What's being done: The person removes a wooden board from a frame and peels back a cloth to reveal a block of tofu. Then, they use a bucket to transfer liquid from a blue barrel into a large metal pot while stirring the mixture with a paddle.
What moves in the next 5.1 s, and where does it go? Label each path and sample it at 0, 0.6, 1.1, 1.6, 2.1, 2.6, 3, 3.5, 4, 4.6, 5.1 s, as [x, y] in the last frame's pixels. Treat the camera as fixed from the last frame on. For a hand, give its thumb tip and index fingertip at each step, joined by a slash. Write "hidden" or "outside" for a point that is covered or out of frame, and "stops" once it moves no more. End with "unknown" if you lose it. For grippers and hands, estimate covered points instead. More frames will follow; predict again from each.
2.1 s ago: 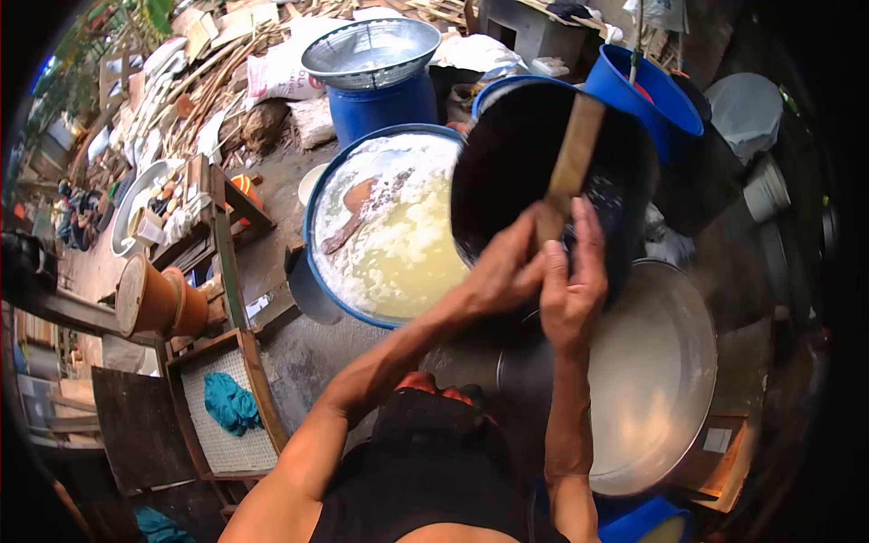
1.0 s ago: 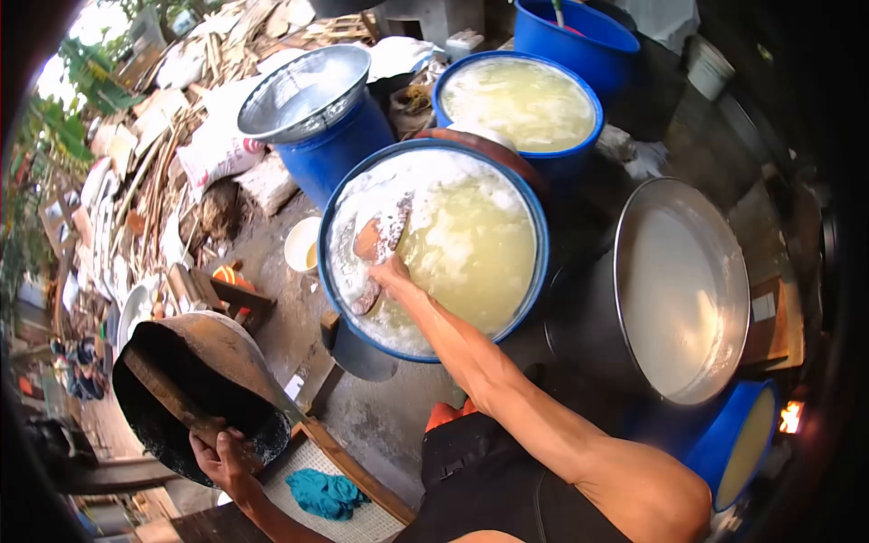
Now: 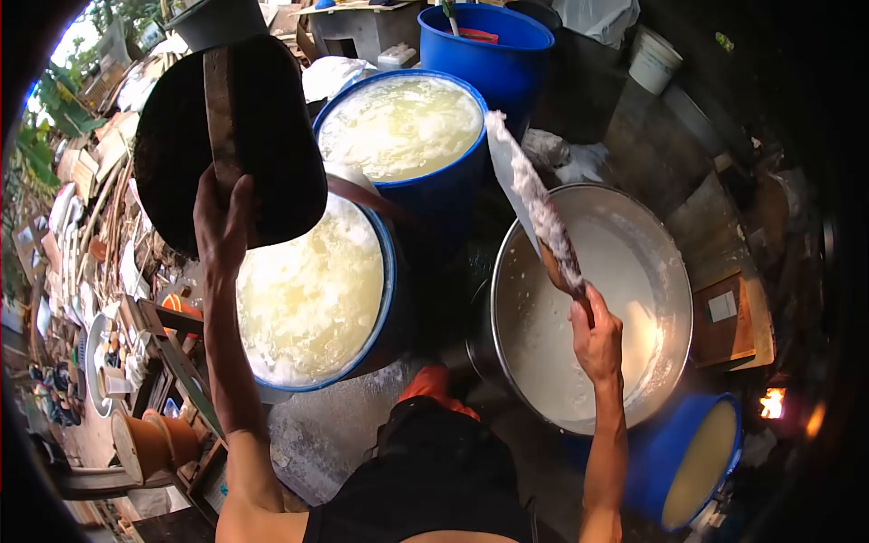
black bucket with wooden handle: [231, 143] [229, 145] [251, 115] [371, 83] [385, 98] [411, 122] [419, 111] [473, 111] [592, 243] [587, 316] [575, 321]
wooden stirring paddle: [538, 214] [380, 112] [418, 89] [651, 129] [688, 493] [685, 500] [682, 505] [678, 511] [702, 381] [640, 324] [600, 315]
left hand: [248, 174]/[234, 159] [237, 173]/[229, 172] [262, 138]/[249, 136] [378, 99]/[376, 90] [399, 121]/[401, 114] [419, 139]/[410, 136] [414, 106]/[406, 110] [462, 100]/[456, 104] [595, 247]/[588, 246] [581, 322]/[575, 324] [555, 315]/[553, 322]
right hand: [577, 301]/[583, 280] [422, 148]/[425, 146] [463, 130]/[468, 125] [671, 202]/[678, 196] [620, 535]/[627, 538] outside outside [637, 527]/[631, 527] [689, 423]/[679, 426] [642, 349]/[639, 355] [609, 340]/[611, 340]

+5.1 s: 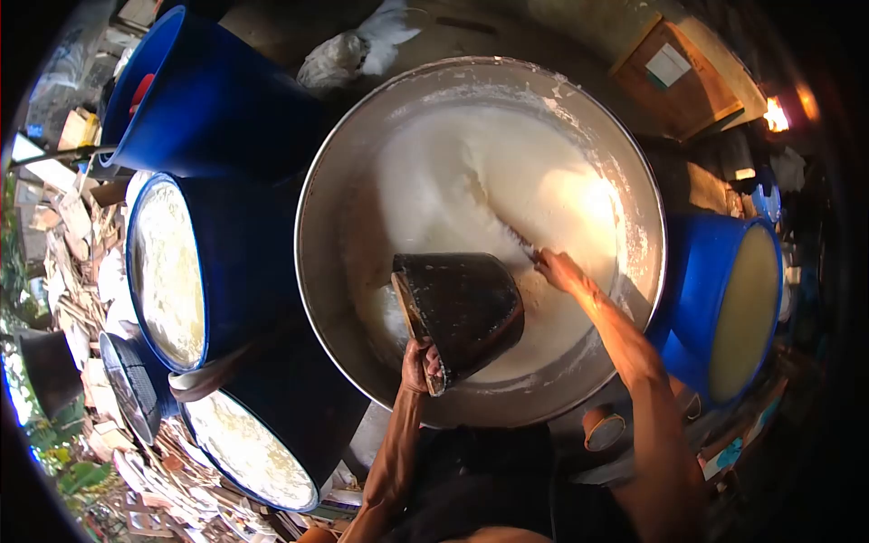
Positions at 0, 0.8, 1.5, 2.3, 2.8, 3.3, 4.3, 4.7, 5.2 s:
black bucket with wooden handle: [456, 315] [438, 315] [424, 320] [306, 361] [294, 384] stops
wooden stirring paddle: [508, 231] [540, 170] [546, 320] [506, 218] [555, 336] [522, 185] [567, 187] [514, 235] [560, 342]
left hand: [423, 336]/[425, 347] [392, 339]/[411, 322] [392, 346]/[410, 331] [293, 399]/[308, 380] [265, 410]/[277, 412] [294, 403]/[283, 394] [279, 393]/[257, 387] stops
right hand: [536, 264]/[541, 256] [558, 204]/[561, 196] [577, 341]/[576, 328] [528, 258]/[529, 245] [593, 353]/[590, 342] [543, 217]/[548, 209] [588, 233]/[588, 228] [538, 270]/[542, 260] [607, 357]/[605, 353]

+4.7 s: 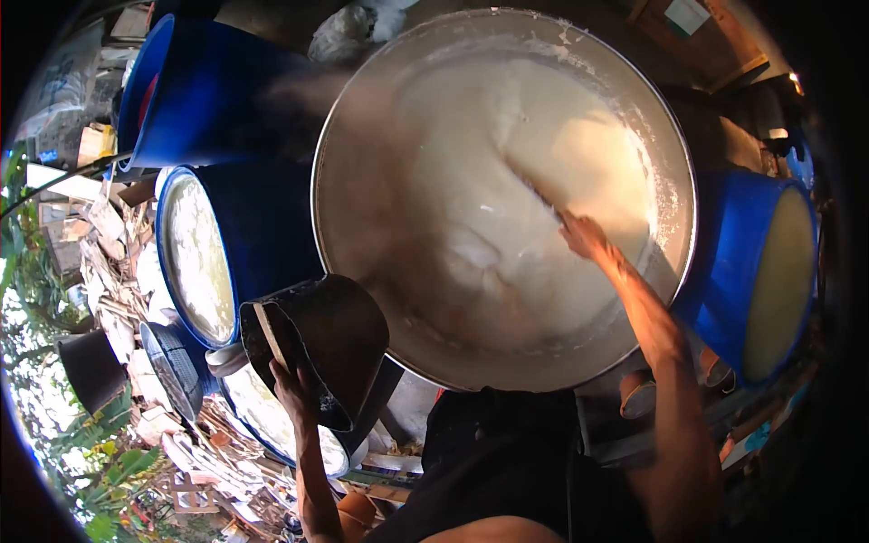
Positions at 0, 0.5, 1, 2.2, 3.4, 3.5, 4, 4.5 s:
wooden stirring paddle: [535, 190] [585, 304] [547, 132] [541, 131] [546, 146] [532, 169] [577, 303] [544, 127]
right hand: [562, 226]/[567, 216] [635, 323]/[632, 317] [571, 172]/[576, 166] [566, 162]/[568, 152] [569, 173]/[569, 166] [558, 197]/[558, 186] [617, 316]/[611, 306] [570, 161]/[571, 155]

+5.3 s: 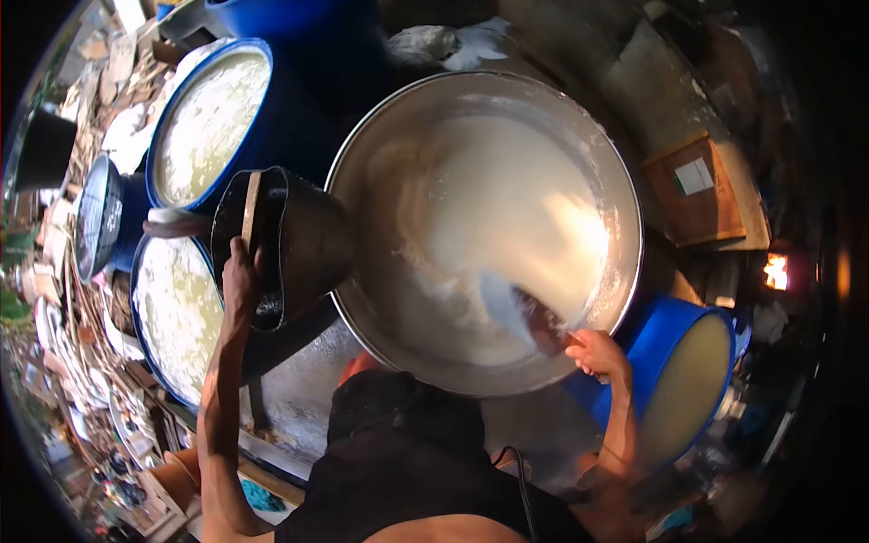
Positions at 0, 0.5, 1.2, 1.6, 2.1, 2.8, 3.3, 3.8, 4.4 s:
black bucket with wooden handle: [282, 247] [276, 242] [210, 179] [162, 117] [201, 122] [174, 115] [292, 196] [437, 279] [451, 289]
wooden stirring paddle: [531, 316] [527, 217] [489, 321] [496, 352] [521, 355] [554, 332] [576, 291] [567, 217] [503, 242]
left hand: [260, 243]/[246, 246] [263, 241]/[244, 242] [189, 187]/[196, 183] [155, 176]/[176, 165] [187, 128]/[194, 132] [158, 112]/[148, 120] [266, 192]/[262, 187] [432, 282]/[426, 281] [421, 289]/[421, 295]
right hand: [568, 348]/[573, 348] [528, 241]/[534, 237] [496, 391]/[503, 375] [487, 410]/[488, 413] [493, 416]/[497, 419] [536, 397]/[538, 401] [581, 355]/[582, 355] [580, 257]/[579, 261] [525, 281]/[529, 273]

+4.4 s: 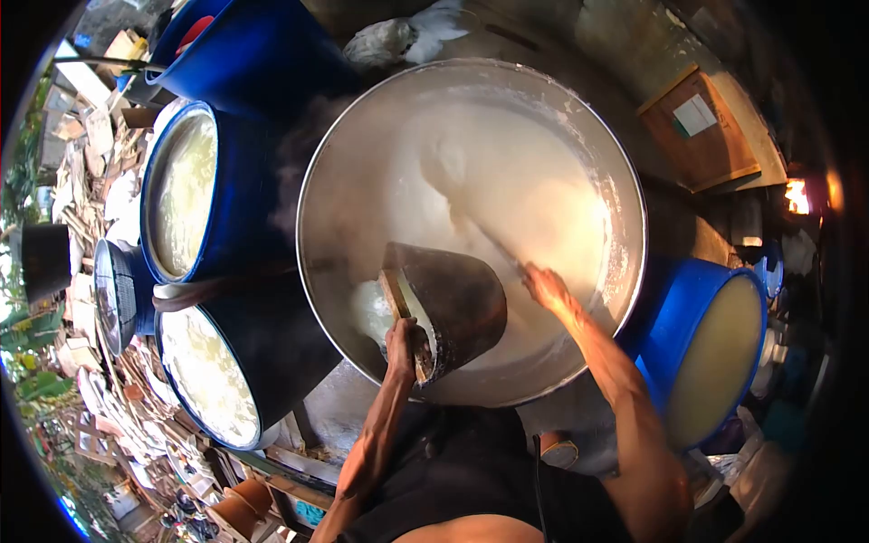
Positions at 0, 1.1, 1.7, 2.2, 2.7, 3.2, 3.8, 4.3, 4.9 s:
black bucket with wooden handle: [441, 310] [419, 308] [421, 309] [419, 305] [419, 307] [418, 304] [417, 306] stops
wooden stirring paddle: [494, 242] [502, 244] [558, 231] [507, 232] [537, 328] [522, 180] [523, 327] [545, 175] [504, 307]
left hand: [410, 317]/[412, 321] [382, 317]/[398, 312] [383, 315]/[401, 309] [378, 315]/[398, 308] [375, 315]/[396, 308] stops
right hand: [525, 279]/[528, 270] [530, 277]/[530, 263] [589, 276]/[590, 275] [532, 264]/[534, 254] [584, 345]/[581, 340] [538, 210]/[543, 199] [556, 352]/[549, 340] [558, 204]/[561, 202] [532, 332]/[531, 319]

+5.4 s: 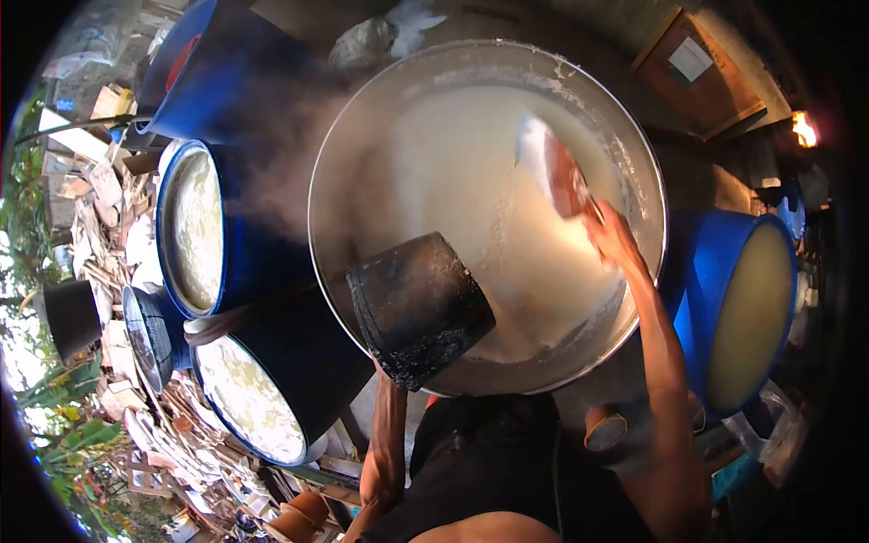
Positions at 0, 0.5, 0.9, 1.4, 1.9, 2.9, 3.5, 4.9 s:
black bucket with wooden handle: [421, 308] [414, 306] [409, 308] [376, 308] [326, 347] [307, 350] stops
wooden stirring paddle: [561, 174] [503, 223] [542, 317] [543, 149] [505, 259] [499, 176] [537, 317] [566, 300]
left hand: [379, 339]/[395, 324] [378, 329]/[393, 315] [375, 335]/[388, 320] [344, 347]/[357, 333] [276, 376]/[285, 359] [303, 357]/[282, 347] stops
right hand: [585, 216]/[587, 212] [530, 251]/[527, 237] [580, 333]/[568, 323] [561, 177]/[564, 173] [543, 287]/[538, 276] [519, 197]/[521, 193] [586, 328]/[583, 320] [604, 313]/[599, 304]

